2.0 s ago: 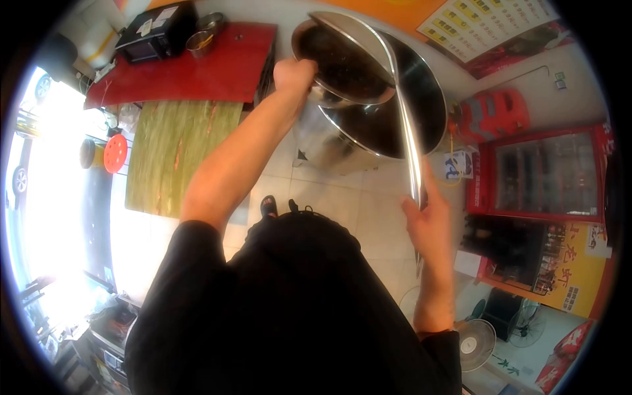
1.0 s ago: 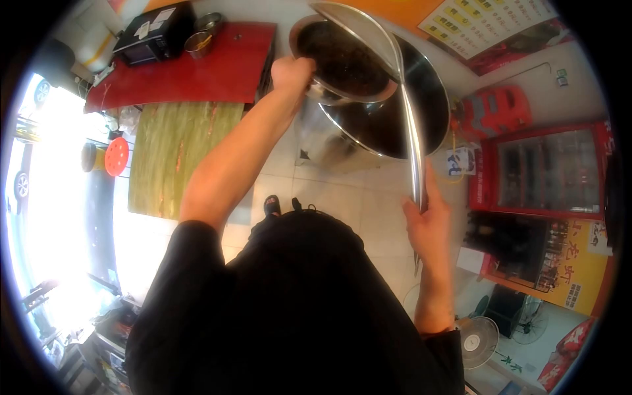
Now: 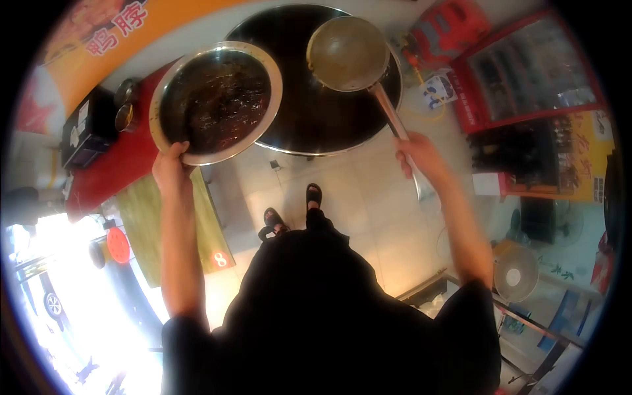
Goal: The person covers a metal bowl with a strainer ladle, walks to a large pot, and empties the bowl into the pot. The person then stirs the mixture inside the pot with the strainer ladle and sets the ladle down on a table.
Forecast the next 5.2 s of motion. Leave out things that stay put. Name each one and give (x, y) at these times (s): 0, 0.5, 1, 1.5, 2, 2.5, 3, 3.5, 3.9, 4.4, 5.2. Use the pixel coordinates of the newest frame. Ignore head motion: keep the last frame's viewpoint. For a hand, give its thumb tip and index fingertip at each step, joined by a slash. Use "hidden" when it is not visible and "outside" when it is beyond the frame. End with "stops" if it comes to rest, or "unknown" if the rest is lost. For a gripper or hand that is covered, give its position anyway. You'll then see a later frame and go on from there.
long-handled metal strainer ladle: (375, 88) (334, 46) (334, 86) (305, 95) (330, 62) (346, 68) (307, 71) (309, 73) (335, 79) (323, 66) (332, 60)
left hand: (184, 143)/(181, 139) (184, 139)/(181, 138) (185, 139)/(180, 139) (185, 144)/(179, 141) (186, 144)/(179, 141) (190, 145)/(183, 145) (190, 144)/(184, 146) (193, 145)/(188, 145) (194, 146)/(187, 146) (194, 146)/(187, 149) (195, 144)/(193, 147)
right hand: (396, 140)/(398, 146) (368, 65)/(372, 65) (363, 93)/(373, 93) (323, 105)/(333, 108) (349, 81)/(355, 86) (349, 84)/(354, 86) (306, 84)/(310, 88) (329, 87)/(335, 90) (341, 89)/(346, 93) (320, 72)/(323, 74) (358, 78)/(360, 84)

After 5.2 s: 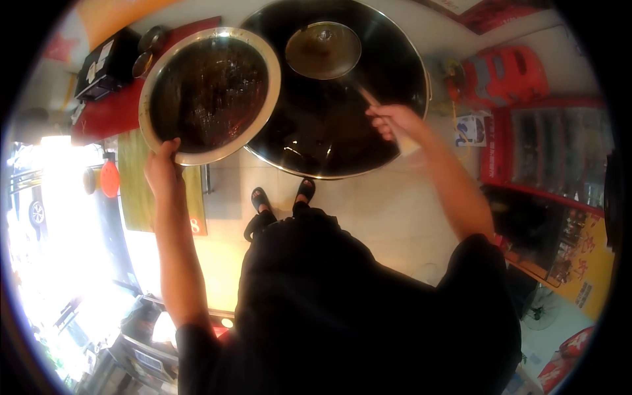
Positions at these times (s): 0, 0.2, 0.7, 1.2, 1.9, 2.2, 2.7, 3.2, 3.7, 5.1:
round metal bowl: (209, 96) (210, 96) (211, 96) (210, 96) (211, 96) (210, 95) (214, 96) (216, 89) (225, 92) (217, 112)
long-handled metal strainer ladle: (350, 78) (367, 91) (379, 113) (330, 129) (304, 101) (315, 86) (359, 101) (352, 131) (223, 139) (249, 173)
left hand: (172, 140)/(171, 141) (172, 140)/(170, 141) (171, 136)/(169, 140) (169, 135)/(167, 136) (172, 138)/(167, 131) (173, 139)/(168, 132) (172, 135)/(169, 129) (181, 107)/(182, 108) (199, 101)/(202, 99) (197, 119)/(195, 122)
right hand: (372, 108)/(372, 115) (397, 115)/(405, 122) (419, 123)/(431, 122) (358, 141)/(366, 143) (319, 120)/(325, 125) (333, 111)/(337, 117) (375, 143)/(372, 148) (374, 250)/(370, 225) (290, 282)/(303, 245) (302, 295)/(310, 271)

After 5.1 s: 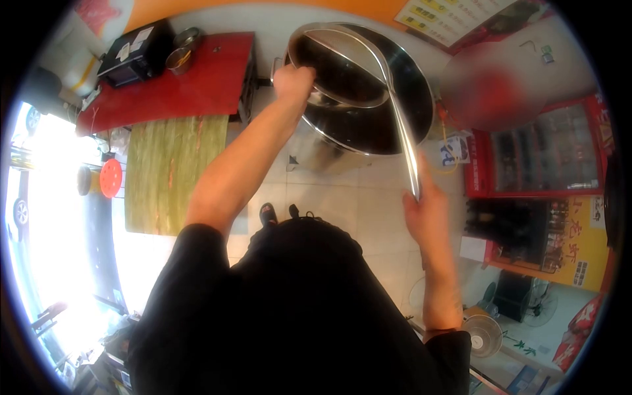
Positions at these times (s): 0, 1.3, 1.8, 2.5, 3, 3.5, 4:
round metal bowl: (334, 71) (334, 73) (340, 73) (338, 48) (219, 35) (199, 55) (218, 41)
long-handled metal strainer ladle: (391, 89) (387, 94) (398, 92) (443, 116) (387, 120) (359, 96) (357, 82)
left hand: (313, 72)/(311, 75) (314, 74)/(311, 76) (314, 77)/(312, 76) (293, 61)/(290, 61) (196, 62)/(196, 65) (194, 83)/(195, 85) (205, 63)/(207, 70)
right hand: (408, 193)/(425, 152) (405, 194)/(420, 154) (411, 196)/(427, 157) (456, 189)/(439, 168) (397, 167)/(389, 159) (367, 127)/(361, 126) (358, 108)/(355, 110)

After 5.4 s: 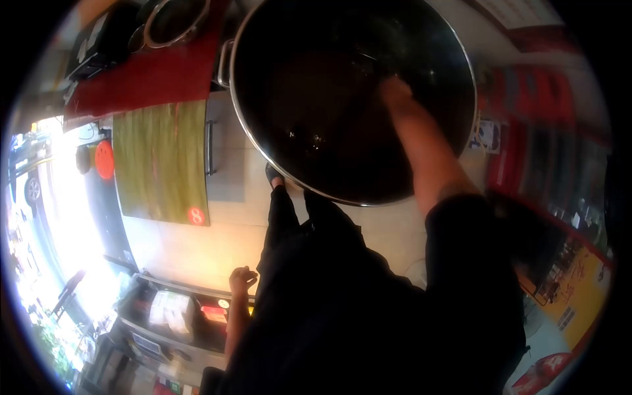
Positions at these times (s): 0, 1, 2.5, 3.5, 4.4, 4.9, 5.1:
long-handled metal strainer ladle: (378, 61) hidden (350, 106) (364, 104) (384, 54) (392, 68) (392, 80)
right hand: (384, 91)/(387, 88) (407, 131)/(410, 132) (370, 138)/(378, 134) (394, 139)/(401, 137) (415, 85)/(414, 85) (407, 96)/(409, 98) (422, 113)/(424, 112)

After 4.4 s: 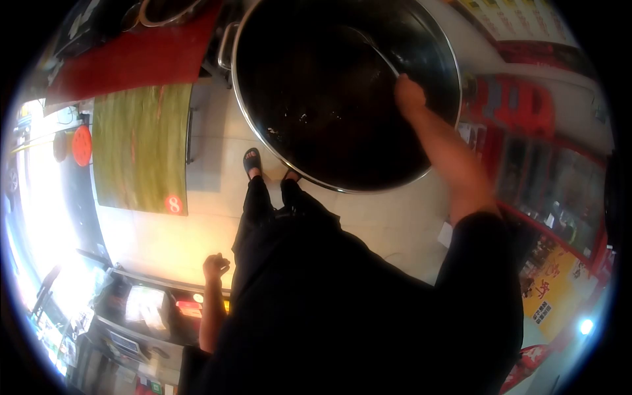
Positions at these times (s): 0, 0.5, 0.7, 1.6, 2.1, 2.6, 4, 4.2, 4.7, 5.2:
long-handled metal strainer ladle: (377, 51) (382, 65) (380, 76) (378, 141) (334, 123) (334, 101) (357, 98) (356, 98) (356, 103) (365, 105)
left hand: (221, 256)/(221, 256) (221, 258)/(221, 260) (224, 262)/(226, 264) (247, 266)/(249, 266) (259, 279)/(260, 281) (255, 282)/(256, 283) (259, 276)/(260, 277) stops
right hand: (404, 82)/(402, 82) (394, 93)/(395, 94) (406, 109)/(408, 109) (383, 158)/(392, 156) (344, 139)/(352, 140) (335, 120)/(344, 122) (362, 115)/(370, 117) (361, 115)/(368, 117) (364, 122)/(373, 124) (379, 134)/(387, 134)

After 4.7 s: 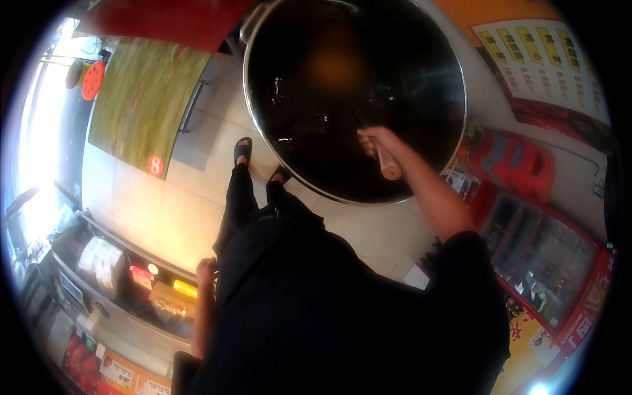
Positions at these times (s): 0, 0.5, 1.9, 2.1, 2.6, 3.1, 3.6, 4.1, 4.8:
long-handled metal strainer ladle: (357, 111) (365, 115) (391, 87) (406, 93) (382, 168) (402, 182) (355, 177) (364, 182) (360, 205)
left hand: (214, 257)/(215, 260) (213, 255)/(215, 257) (190, 236)/(190, 240) (166, 219)/(167, 220) (134, 195)/(136, 197) (151, 202)/(150, 203) (149, 207)/(149, 208) (178, 195)/(178, 197) (279, 281)/(281, 260)
right hand: (359, 132)/(367, 136) (371, 147)/(378, 149) (408, 156)/(417, 143) (397, 182)/(413, 172) (314, 230)/(325, 229) (304, 245)/(322, 244) (304, 240)/(322, 238) (300, 238)/(313, 235) (297, 232)/(294, 211)

